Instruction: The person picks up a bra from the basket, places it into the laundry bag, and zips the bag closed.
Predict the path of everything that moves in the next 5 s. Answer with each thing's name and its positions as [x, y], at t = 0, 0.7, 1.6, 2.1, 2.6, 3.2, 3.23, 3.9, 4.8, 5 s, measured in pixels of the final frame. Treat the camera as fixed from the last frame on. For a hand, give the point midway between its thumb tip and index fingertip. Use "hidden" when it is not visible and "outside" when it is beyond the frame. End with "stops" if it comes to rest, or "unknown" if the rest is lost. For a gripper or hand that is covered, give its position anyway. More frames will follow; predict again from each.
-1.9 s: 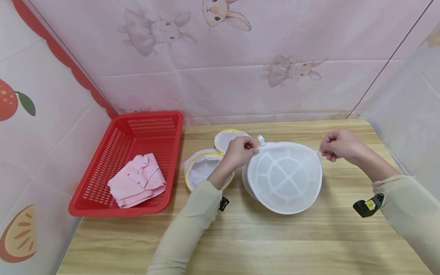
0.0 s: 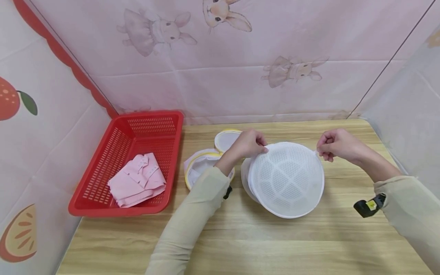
white mesh laundry bag: [285, 180] [282, 180] [294, 176] [294, 177] [295, 178] [296, 177] [296, 177] [291, 179] [296, 177] [296, 176]
left hand: [263, 150] [257, 152] [264, 156] [266, 160] [267, 161] [265, 161] [264, 161] [256, 160] [262, 159] [264, 155]
right hand: [314, 150] [318, 158] [320, 142] [318, 141] [315, 140] [313, 138] [313, 138] [319, 148] [314, 139] [312, 138]

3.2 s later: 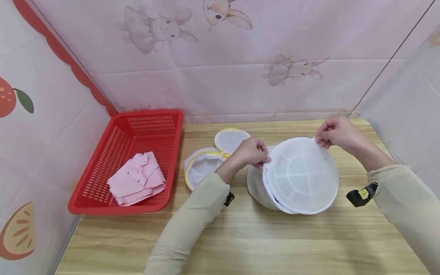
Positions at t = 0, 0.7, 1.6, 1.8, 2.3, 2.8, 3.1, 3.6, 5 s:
right hand: [313, 137] [319, 146] [314, 137] [313, 136] [311, 137] [311, 138] [313, 142] [315, 144] [310, 141]

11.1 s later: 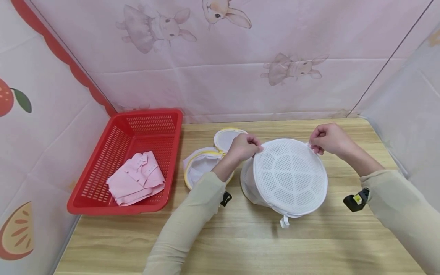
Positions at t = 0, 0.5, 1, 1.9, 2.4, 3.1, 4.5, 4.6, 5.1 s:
right hand: [307, 143] [311, 148] [309, 143] [305, 134] [303, 134] [307, 138] [307, 135] stops

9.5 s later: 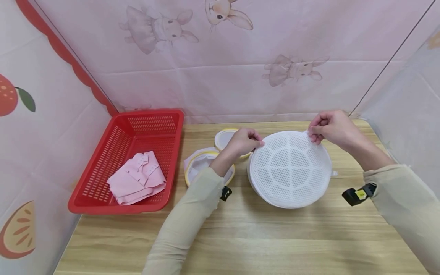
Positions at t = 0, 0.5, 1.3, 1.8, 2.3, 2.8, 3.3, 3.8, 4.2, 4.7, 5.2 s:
white mesh laundry bag: [290, 169] [290, 171] [287, 170] [289, 170] [293, 171] [292, 172] [289, 172] [290, 174] [292, 173] stops
left hand: [260, 143] [259, 144] [255, 144] [259, 142] [267, 141] [265, 143] [261, 144] [261, 147] [265, 145] [267, 149] [263, 149]
right hand: [306, 130] [310, 133] [316, 137] [314, 135] [309, 130] [308, 131] [314, 136] [315, 136] [311, 133] [309, 131] [314, 133]

